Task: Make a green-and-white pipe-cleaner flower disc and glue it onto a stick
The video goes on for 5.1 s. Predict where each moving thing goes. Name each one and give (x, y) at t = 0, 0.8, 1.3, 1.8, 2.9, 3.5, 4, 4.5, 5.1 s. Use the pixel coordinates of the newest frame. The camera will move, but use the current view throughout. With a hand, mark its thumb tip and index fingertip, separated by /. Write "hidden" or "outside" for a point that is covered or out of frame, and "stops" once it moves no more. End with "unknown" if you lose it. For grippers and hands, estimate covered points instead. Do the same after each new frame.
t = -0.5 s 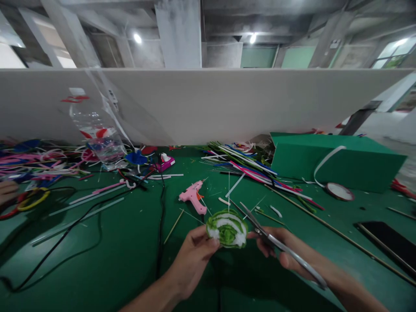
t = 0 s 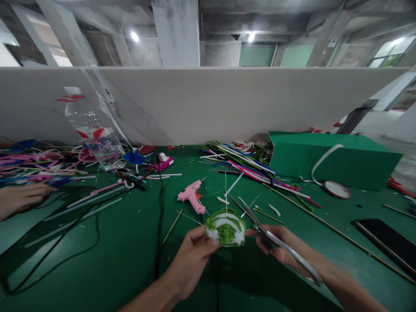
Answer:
green-and-white pipe-cleaner disc: (226, 230) (226, 230) (226, 229) (234, 241) (236, 241) (236, 242) (240, 246) stops
silver scissors: (258, 227) (258, 229) (258, 230) (284, 197) (282, 203) stops
left hand: (220, 241)/(221, 228) (222, 239)/(223, 226) (223, 238)/(223, 226) (225, 243)/(225, 231) (225, 238)/(229, 237) (226, 240)/(230, 239) (229, 242)/(233, 243) (231, 242)/(232, 256) (228, 239)/(230, 252)
right hand: (281, 255)/(248, 240) (256, 244)/(262, 253) (254, 245)/(270, 255) (272, 221)/(268, 223) (258, 233)/(267, 227) (257, 232)/(266, 228) (255, 238)/(262, 231) (256, 233)/(264, 229) (257, 233)/(263, 228)

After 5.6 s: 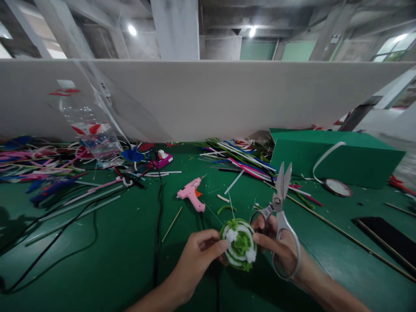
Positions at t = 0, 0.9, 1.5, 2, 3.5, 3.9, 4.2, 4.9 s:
green-and-white pipe-cleaner disc: (239, 244) (236, 243) (235, 250) (235, 253) (224, 248) (224, 247) (225, 247) (244, 258)
silver scissors: (278, 203) (277, 207) (276, 212) (276, 214) (261, 240) (260, 237) (259, 236) (259, 224)
left hand: (230, 241)/(230, 251) (229, 241)/(230, 246) (225, 245)/(226, 247) (225, 244)/(226, 244) (208, 235)/(204, 229) (208, 234)/(204, 229) (209, 235)/(206, 230) (231, 252)/(228, 223)
right hand: (256, 234)/(261, 229) (252, 236)/(261, 230) (249, 242)/(257, 234) (250, 243)/(256, 237) (284, 264)/(253, 249) (279, 260)/(253, 247) (276, 261)/(256, 248) (264, 237)/(255, 245)

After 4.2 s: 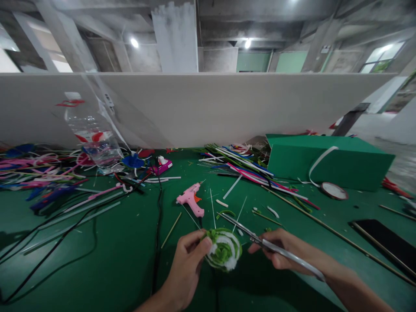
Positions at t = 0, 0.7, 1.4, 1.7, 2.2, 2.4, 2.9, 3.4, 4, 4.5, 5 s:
green-and-white pipe-cleaner disc: (223, 250) (242, 261) (250, 282) (257, 264) (252, 237) (239, 234) (235, 246) (234, 245) (230, 237) (209, 222) (222, 233)
silver scissors: (257, 239) (257, 228) (253, 236) (265, 211) (269, 201) (267, 203) (276, 203) (270, 208) (265, 210) (261, 224) (257, 228)
left hand: (208, 238)/(205, 234) (229, 255)/(226, 227) (230, 252)/(232, 243) (201, 220)/(223, 221) (225, 246)/(231, 229) (234, 266)/(236, 237) (227, 248)/(225, 240) (230, 245)/(233, 244) (227, 241)/(230, 236) (205, 227)/(205, 217) (217, 239)/(219, 229)
right hand: (273, 263)/(254, 252) (261, 240)/(254, 248) (256, 267)/(247, 250) (259, 235)/(256, 231) (260, 224)/(258, 222) (253, 230)/(252, 227) (257, 232)/(256, 225) (253, 238)/(249, 229) (258, 233)/(251, 227) (283, 246)/(259, 239) (284, 253)/(260, 251)

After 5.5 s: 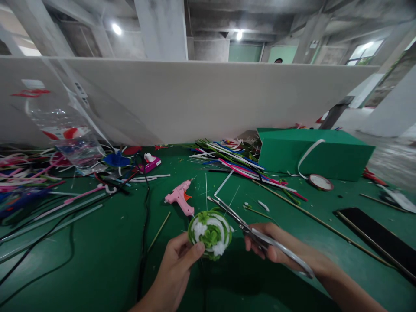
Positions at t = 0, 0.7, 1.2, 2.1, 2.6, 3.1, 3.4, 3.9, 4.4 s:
green-and-white pipe-cleaner disc: (210, 234) (210, 232) (210, 232) (228, 248) (229, 240) (230, 239) (227, 244) (229, 242) (228, 239)
silver scissors: (245, 227) (244, 227) (243, 222) (259, 205) (263, 203) (265, 203) (265, 208) (270, 208) (266, 206)
left hand: (205, 241)/(207, 230) (207, 239)/(210, 229) (207, 237)/(211, 229) (209, 248)/(214, 247) (218, 250)/(231, 254) (214, 246)/(223, 253) (216, 245)/(220, 264) (215, 242)/(219, 255) (216, 245)/(219, 241)
right hand: (271, 254)/(249, 251) (245, 247)/(253, 256) (241, 241)/(256, 256) (241, 239)/(241, 231) (242, 232)/(242, 225) (243, 231)/(244, 224) (240, 238)/(241, 231) (243, 237)/(244, 231) (242, 232)/(243, 225)

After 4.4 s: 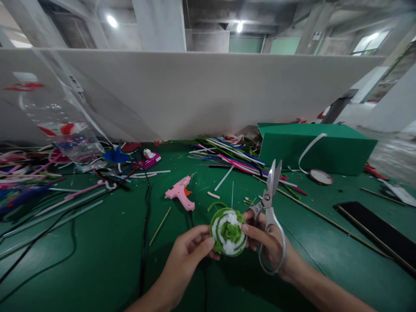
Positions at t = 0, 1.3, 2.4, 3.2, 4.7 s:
green-and-white pipe-cleaner disc: (229, 232) (226, 230) (203, 213) (212, 221) (214, 223)
silver scissors: (267, 199) (277, 195) (270, 196) (249, 219) (248, 221)
left hand: (217, 238)/(220, 234) (218, 243)/(222, 237) (193, 221)/(197, 217) (203, 230)/(206, 234) (207, 231)/(209, 235)
right hand: (243, 225)/(244, 219) (252, 218)/(247, 212) (264, 213)/(263, 202) (259, 241)/(247, 236) (245, 233)/(260, 247)

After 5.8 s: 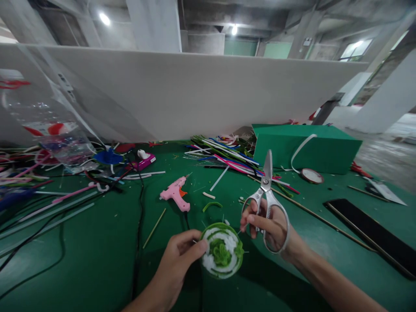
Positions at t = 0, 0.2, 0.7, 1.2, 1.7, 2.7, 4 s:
green-and-white pipe-cleaner disc: (221, 250) (219, 247) (215, 233) (191, 213) (194, 213) (204, 220) (206, 222)
silver scissors: (266, 184) (267, 185) (270, 183) (245, 200) (240, 213) (237, 216) (239, 219)
left hand: (210, 240)/(209, 248) (203, 234)/(204, 234) (203, 234)/(205, 225) (181, 216)/(178, 212) (184, 217)/(181, 208) (194, 227)/(192, 215) (197, 228)/(196, 216)
right hand: (247, 217)/(255, 212) (246, 216)/(255, 212) (250, 206)/(255, 205) (254, 217)/(245, 218) (253, 236)/(237, 226) (252, 237)/(235, 226) (237, 234)/(252, 244)

